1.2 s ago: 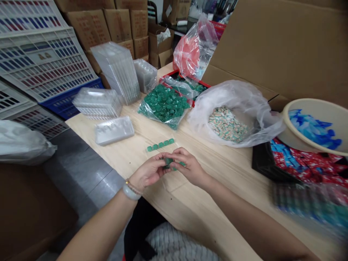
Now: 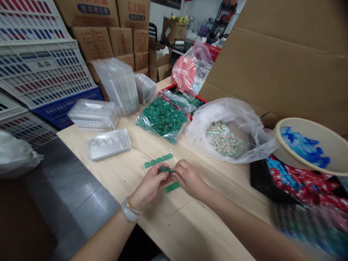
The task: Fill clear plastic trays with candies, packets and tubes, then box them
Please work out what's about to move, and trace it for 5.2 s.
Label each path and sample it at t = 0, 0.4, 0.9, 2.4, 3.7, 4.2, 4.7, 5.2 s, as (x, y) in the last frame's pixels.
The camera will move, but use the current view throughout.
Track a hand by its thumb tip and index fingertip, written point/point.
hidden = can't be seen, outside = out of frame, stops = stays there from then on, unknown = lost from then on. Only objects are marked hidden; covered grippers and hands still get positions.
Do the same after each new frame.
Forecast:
clear tray with green candies: (176, 190) (176, 190) (176, 190) (176, 190) (173, 188) (174, 187) (183, 198) (188, 192)
handful of green candies: (165, 170) (175, 145) hidden hidden hidden hidden hidden hidden
left hand: (172, 173)/(170, 167) (181, 145)/(179, 145) (174, 113)/(174, 104) (173, 141)/(173, 139) (152, 179)/(155, 182) (187, 117)/(188, 109) (211, 76)/(212, 62) (163, 175)/(165, 156)
right hand: (173, 173)/(170, 175) (184, 147)/(181, 150) (206, 90)/(206, 89) (175, 139)/(176, 143) (167, 197)/(165, 191) (161, 197)/(160, 196) (173, 196)/(169, 189) (182, 230)/(187, 198)

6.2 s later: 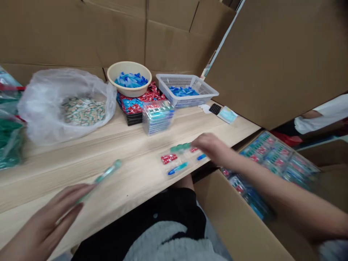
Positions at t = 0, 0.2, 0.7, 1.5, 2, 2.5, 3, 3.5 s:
clear tray with green candies: (101, 179) (176, 167) (178, 161) (176, 159) (171, 162) (170, 164) (202, 152) (166, 96)
clear tray with green candies: (184, 147) (218, 148) (200, 152) (198, 152) (201, 149) (201, 149) hidden hidden
clear tray with red packet and blue tube: (174, 163) (174, 163) (175, 160) (174, 159) (169, 162) (168, 163) (199, 152) (165, 95)
clear tray with red packet and blue tube: (200, 153) (200, 153) (200, 153) (197, 150) (200, 148) (200, 148) (203, 155) (167, 100)
left hand: (97, 198)/(109, 176) (169, 164)/(171, 158) (172, 153)/(171, 150) (165, 148)/(166, 148) (163, 152)/(159, 152) (172, 157)/(169, 156) (202, 142)/(197, 141) (165, 81)/(154, 78)
right hand: (196, 148)/(189, 149) (216, 138)/(210, 140) (199, 142)/(196, 135) (186, 140)/(185, 137) (181, 158)/(181, 151) (182, 153)/(183, 146) (210, 139)/(208, 142) (179, 89)/(177, 84)

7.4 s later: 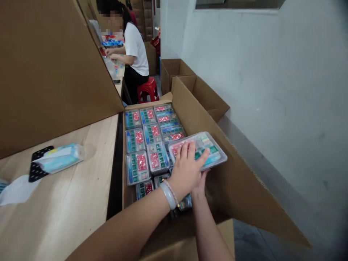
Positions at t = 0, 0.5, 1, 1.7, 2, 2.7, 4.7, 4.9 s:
stack of filled trays: (197, 154) (184, 151) (181, 152) (179, 155) hidden hidden hidden hidden
left hand: (200, 168)/(209, 150) (186, 159)/(191, 146) (185, 161)/(186, 145) (167, 171)/(160, 159) unknown
right hand: (207, 165)/(197, 155) (192, 160)/(179, 155) (182, 159)/(182, 160) (180, 167)/(181, 164) unknown

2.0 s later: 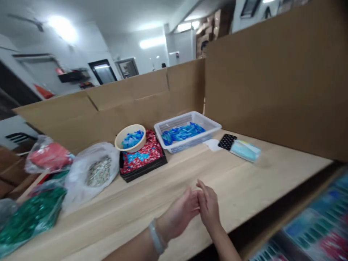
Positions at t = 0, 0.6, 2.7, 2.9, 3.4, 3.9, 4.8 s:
plastic bag of green candies: (32, 214) (32, 214) (36, 218) (37, 219) (39, 223) (51, 225) (26, 226)
left hand: (191, 185)/(210, 194) outside (39, 202)/(39, 199) (37, 200)/(39, 201) (23, 226)/(27, 218) (41, 206)/(46, 199) outside
right hand: (198, 192)/(195, 182) (76, 255)/(85, 245) (32, 229)/(37, 225) (34, 220)/(39, 218) (34, 212)/(44, 203) (49, 199)/(56, 195) (24, 241)/(33, 238)

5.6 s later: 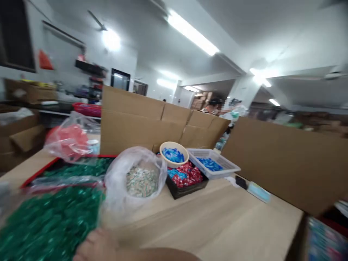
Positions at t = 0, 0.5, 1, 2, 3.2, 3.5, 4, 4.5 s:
plastic bag of green candies: (52, 221) (79, 198) (57, 233) stops
stack of empty clear trays: hidden hidden hidden hidden hidden hidden outside (187, 260)
right hand: (90, 247)/(82, 249) (98, 199)/(100, 192) outside outside unknown

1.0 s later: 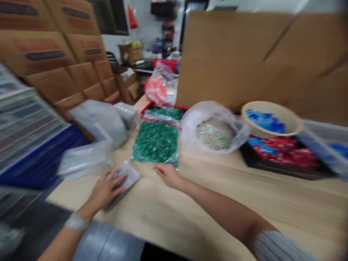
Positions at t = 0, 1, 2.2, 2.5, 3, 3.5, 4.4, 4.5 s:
thin stack of clear trays: (124, 180) (109, 181) (86, 200) stops
stack of empty clear trays: hidden (80, 159) (79, 162) (80, 160) (178, 237) (260, 210) (247, 163) hidden
beige bowl of blue tubes: (271, 120) (271, 120) (271, 120) (271, 120) (271, 120) (271, 120) (279, 117) (286, 118)
left hand: (127, 183)/(128, 173) (120, 191)/(122, 187) (77, 173)/(67, 160) (82, 173)/(65, 158) (187, 256)/(184, 184) (280, 219)/(264, 200) (269, 140)/(273, 138) (271, 133)/(273, 132)
right hand: (154, 170)/(152, 172) (126, 181)/(127, 179) (87, 172)/(92, 162) (83, 167)/(89, 158) (199, 242)/(193, 226) (275, 203)/(267, 207) (293, 125)/(291, 125) (302, 128)/(300, 128)

